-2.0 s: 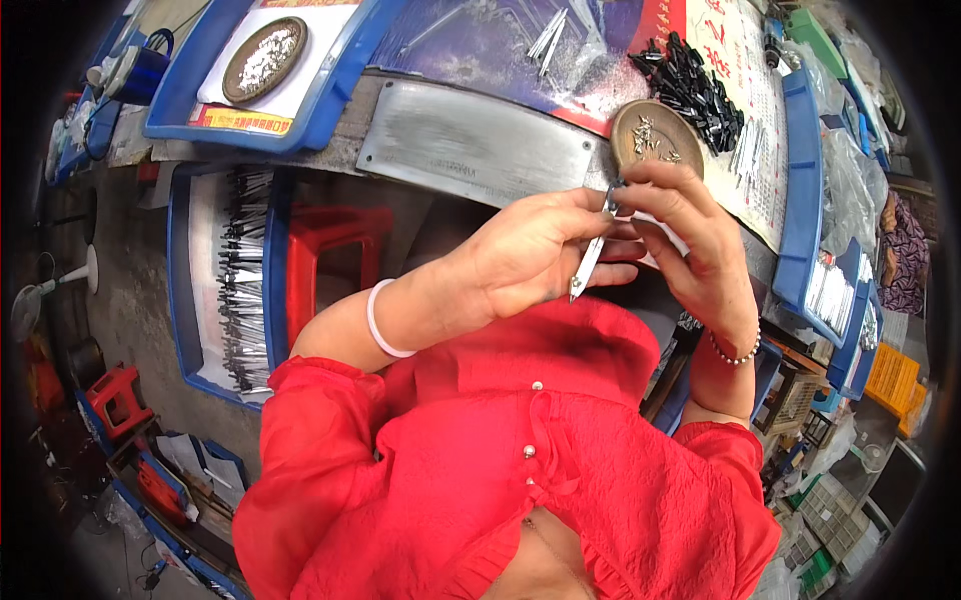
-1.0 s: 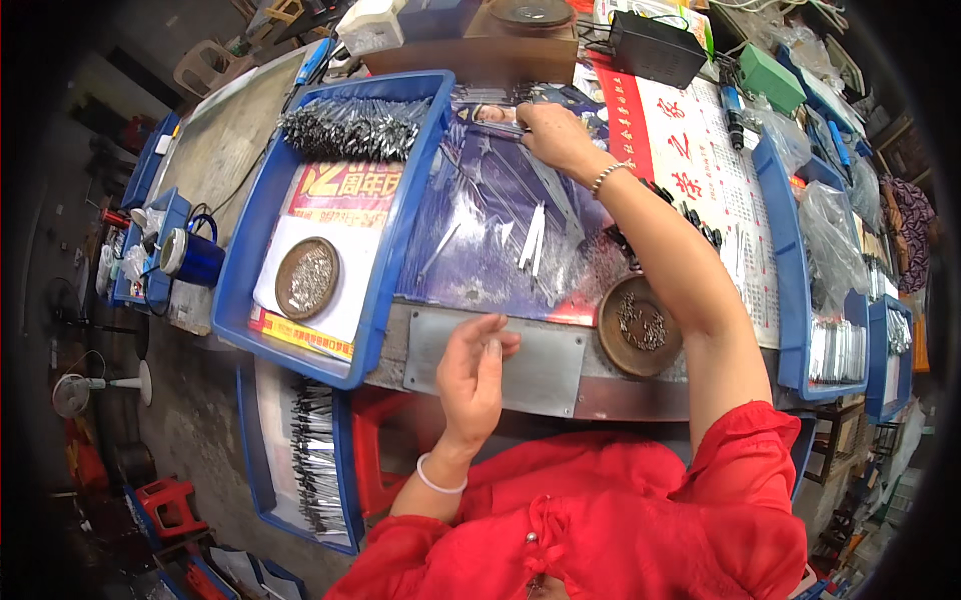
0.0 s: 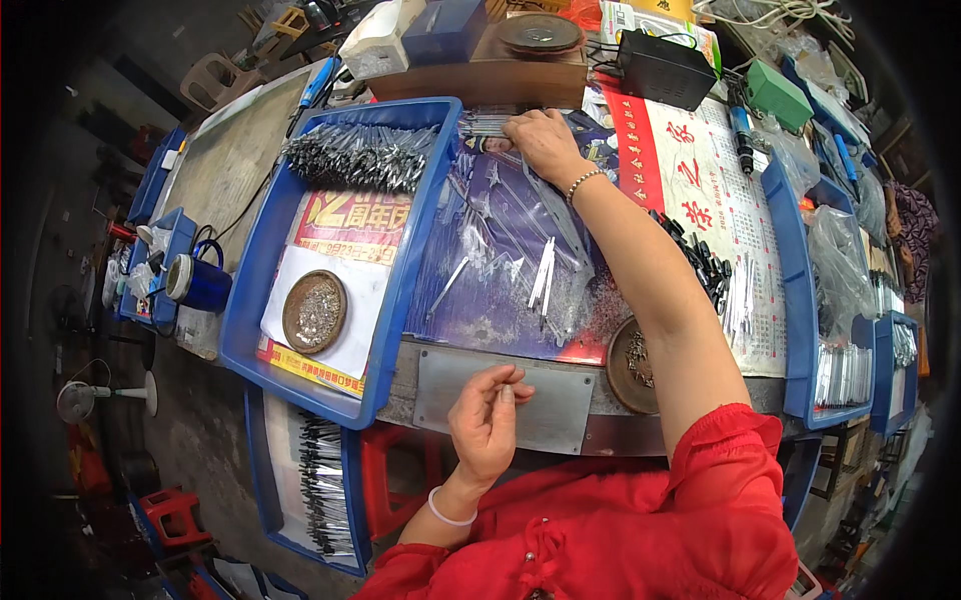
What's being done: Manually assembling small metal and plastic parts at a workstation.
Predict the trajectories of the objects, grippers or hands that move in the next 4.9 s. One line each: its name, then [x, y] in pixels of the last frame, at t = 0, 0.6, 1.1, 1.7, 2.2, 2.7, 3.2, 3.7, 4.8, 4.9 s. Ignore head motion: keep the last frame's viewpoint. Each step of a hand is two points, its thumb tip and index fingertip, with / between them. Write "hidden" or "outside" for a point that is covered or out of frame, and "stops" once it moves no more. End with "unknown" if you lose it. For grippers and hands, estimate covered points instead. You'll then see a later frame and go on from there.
metal compass leg with clamp tip: [447, 285] [447, 285] [447, 285] [491, 359] [532, 428] [595, 449] [582, 476] [577, 485] [563, 489] [563, 488]
metal compass leg with needle tip: hidden hidden hidden hidden [755, 260] [619, 452] [589, 490] [592, 504] [582, 502] [581, 501]
left hand: [507, 390]/[509, 368] [508, 386]/[514, 366] [508, 367]/[514, 347] [457, 286]/[456, 273] [531, 443]/[540, 416] [601, 455]/[617, 450] [591, 490]/[604, 485] [593, 502]/[604, 489] [583, 502]/[595, 496] [584, 501]/[596, 495]
right hand: [514, 140]/[514, 136] [517, 131]/[511, 121] [574, 407]/[556, 385] [759, 292]/[764, 280] [756, 270]/[762, 251] [630, 486]/[631, 477] [614, 476]/[608, 458] [599, 481]/[596, 476] [635, 494]/[627, 482] [643, 509]/[632, 498]

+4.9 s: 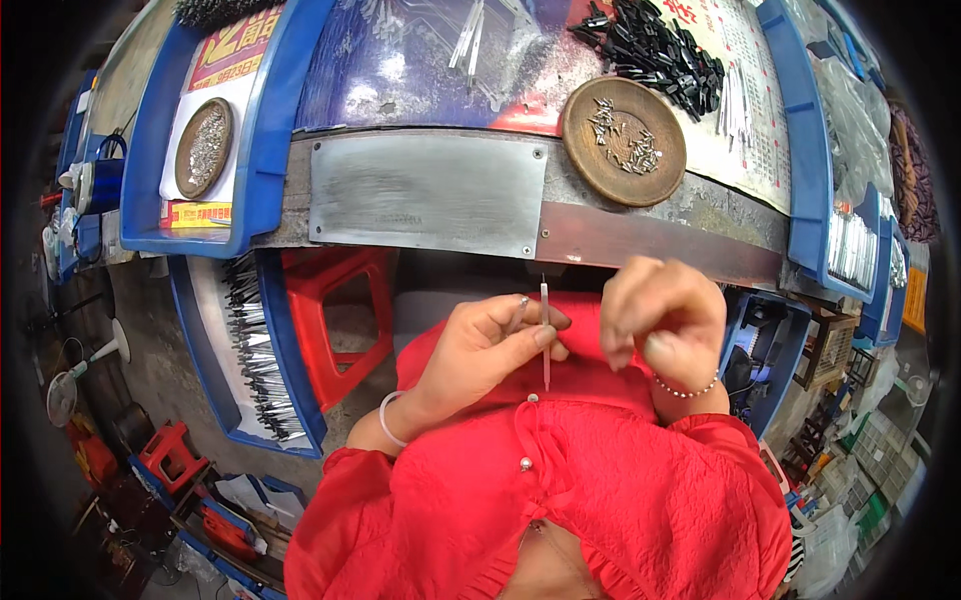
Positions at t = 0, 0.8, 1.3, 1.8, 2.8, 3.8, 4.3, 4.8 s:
metal compass leg with clamp tip: [518, 313] [512, 300] [511, 293] [501, 282] [534, 293] [552, 306] [541, 345] [538, 354]
metal compass leg with needle tip: [545, 333] [542, 319] [541, 313] [535, 309] [562, 330] [564, 299] [547, 346] [545, 355]
left hand: [548, 332]/[565, 325] [542, 317]/[561, 308] [539, 310]/[556, 303] [536, 297]/[552, 291] [534, 302]/[543, 287] [556, 324]/[548, 319] [554, 320]/[550, 320] [555, 330]/[550, 332]
right hand: [641, 344]/[623, 322] [554, 478]/[527, 457] [495, 502]/[486, 486] [593, 379]/[568, 363] [570, 307]/[563, 300] [563, 311]/[563, 295] [559, 299]/[560, 298] [559, 311]/[561, 304]

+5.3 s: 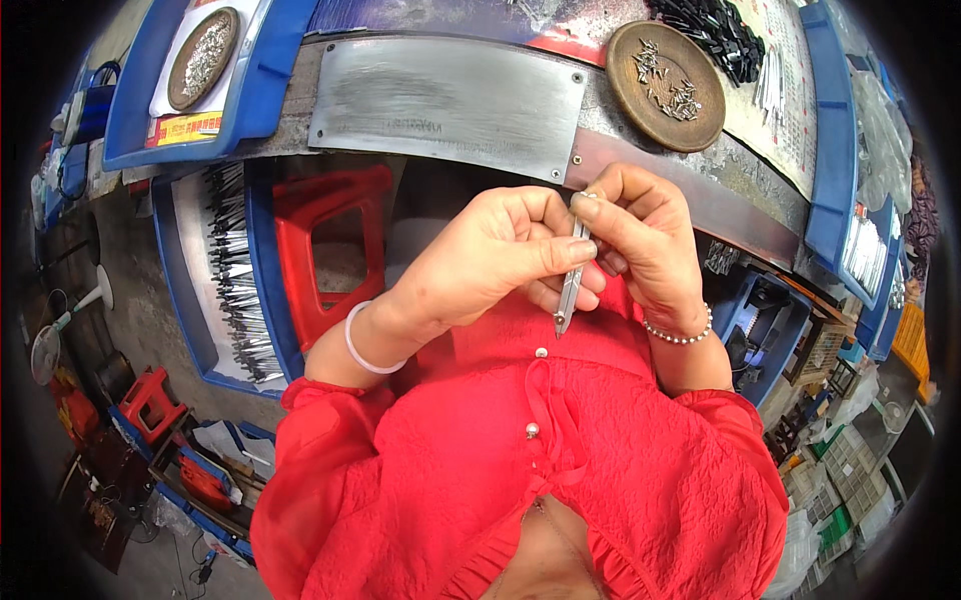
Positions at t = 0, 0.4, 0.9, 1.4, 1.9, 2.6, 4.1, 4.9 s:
metal compass leg with clamp tip: [569, 280] [583, 268] [595, 251] [597, 244] [627, 223] [619, 213] [612, 228] [585, 278]
metal compass leg with needle tip: [577, 282] [591, 270] [605, 253] [606, 249] [628, 231] [622, 219] [619, 233] [594, 283]
left hand: [584, 239]/[590, 240] [601, 215]/[608, 227] [591, 169]/[626, 220] [604, 195]/[630, 251] [627, 196]/[626, 244] [621, 172]/[616, 220] [606, 191]/[626, 239] [580, 234]/[601, 282]
right hand: [586, 202]/[590, 216] [601, 177]/[606, 198] [612, 167]/[617, 186] [670, 276]/[669, 282] [716, 306]/[712, 308] [680, 372]/[679, 373] [681, 245]/[689, 238] outside

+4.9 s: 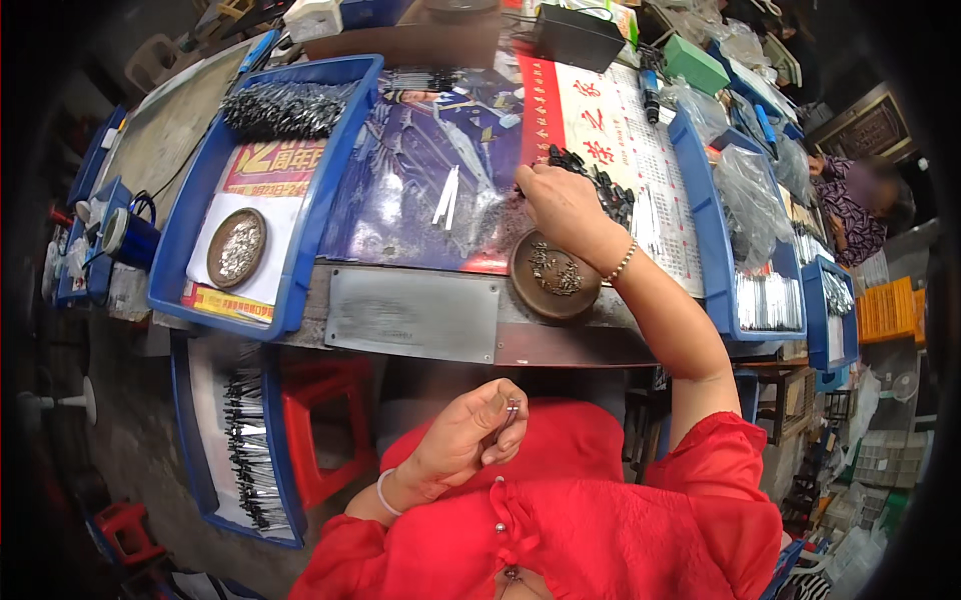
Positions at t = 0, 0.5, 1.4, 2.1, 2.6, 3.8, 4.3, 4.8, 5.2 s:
metal compass leg with clamp tip: [508, 415] [496, 405] [513, 407] [507, 411] [513, 413] [493, 383] stops
metal compass leg with needle tip: [514, 417] [501, 406] [518, 408] [512, 412] [518, 412] [498, 383] stops
black plastic compass head: [521, 187] [526, 324] [541, 367] [519, 384] [524, 380] [499, 352] stops
left hand: [497, 389]/[521, 416] [491, 374]/[512, 396] [511, 381]/[531, 401] [501, 374]/[527, 394] [505, 373]/[531, 392] [482, 349]/[506, 364] [489, 355]/[513, 374] [488, 355]/[511, 373] [488, 352]/[517, 365]
right hand: [528, 196]/[531, 187] [539, 322]/[527, 311] [548, 348]/[545, 350] [516, 360]/[526, 374] [515, 350]/[525, 366] [594, 277]/[591, 266] [566, 261]/[564, 253] [569, 260]/[570, 247] [562, 307]/[562, 297]

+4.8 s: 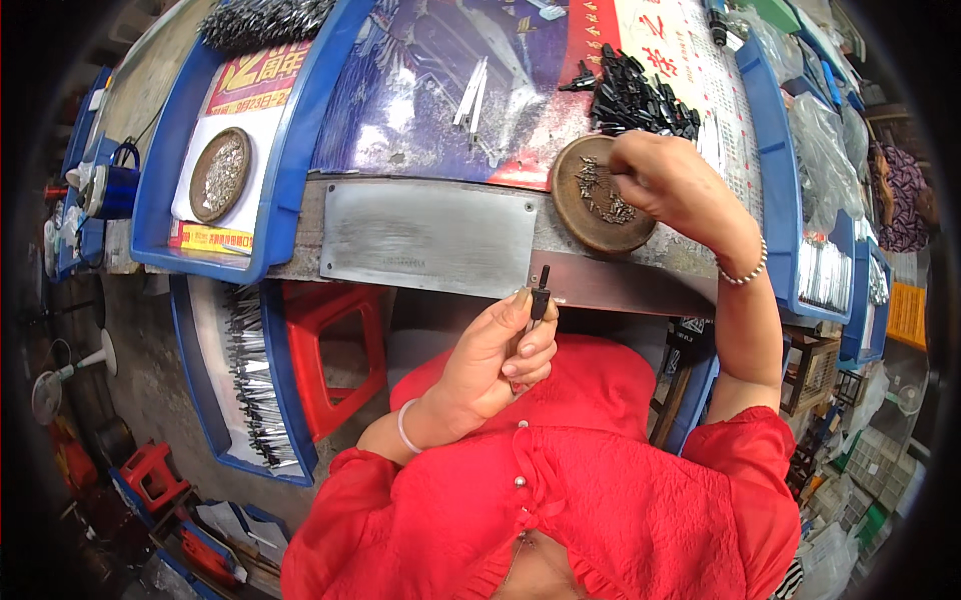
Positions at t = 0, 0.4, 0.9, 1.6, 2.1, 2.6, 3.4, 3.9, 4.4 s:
metal compass leg with needle tip: [535, 333] [537, 329] [539, 335] [543, 350] [544, 351] [539, 339] [552, 336] hidden hidden
black plastic compass head: [541, 298] [544, 292] [547, 298] [559, 305] [559, 314] [551, 301] [558, 302] stops
tiny metal screw: hidden [602, 250] [559, 304] hidden hidden hidden hidden hidden hidden
tiny metal screw: hidden hidden hidden hidden hidden [601, 282] [564, 309] hidden hidden
left hand: [521, 292]/[548, 315] [521, 287]/[556, 306] [520, 289]/[555, 292] [536, 299]/[566, 305] [537, 306]/[569, 325] [529, 295]/[559, 313] [538, 304]/[550, 315] [534, 314]/[561, 322] [534, 302]/[560, 310]
right hand: [626, 182]/[628, 166] [619, 242]/[620, 230] [576, 308]/[576, 292] [564, 314]/[560, 301] [612, 184]/[618, 174] [609, 283]/[615, 269] [571, 314]/[577, 308] [556, 329]/[548, 297] [578, 306]/[567, 267]

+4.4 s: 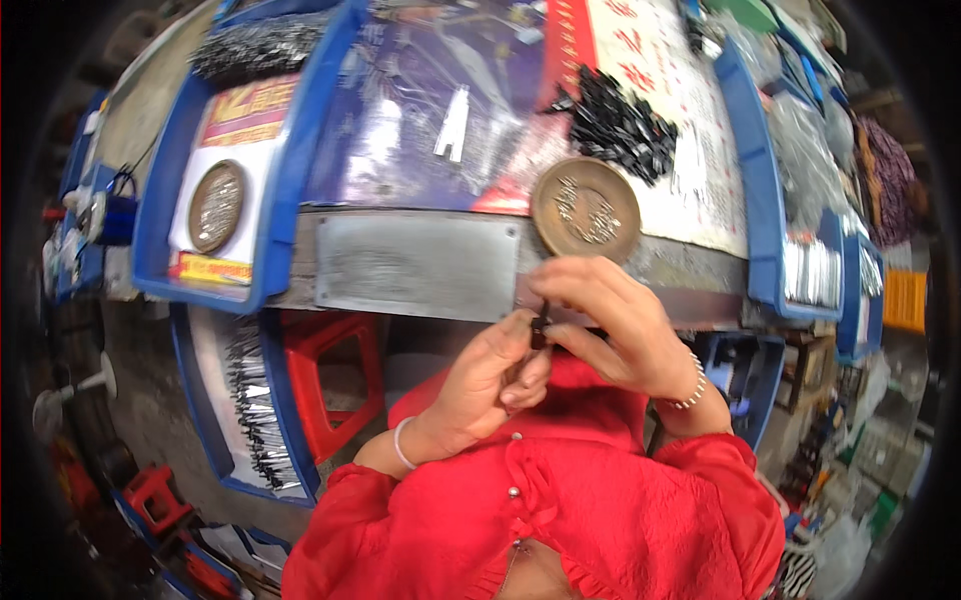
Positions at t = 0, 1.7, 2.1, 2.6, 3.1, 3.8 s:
black plastic compass head: [539, 328] [439, 3] hidden hidden hidden hidden
left hand: [518, 324]/[544, 331] [414, 255]/[393, 220] [417, 238]/[419, 216] [440, 109]/[436, 87] [443, 116]/[433, 111] [451, 120]/[429, 124]
right hand: [559, 327]/[546, 290] [442, 9]/outside [515, 145]/[502, 121] [537, 544]/[510, 544] outside [482, 485]/[464, 486]

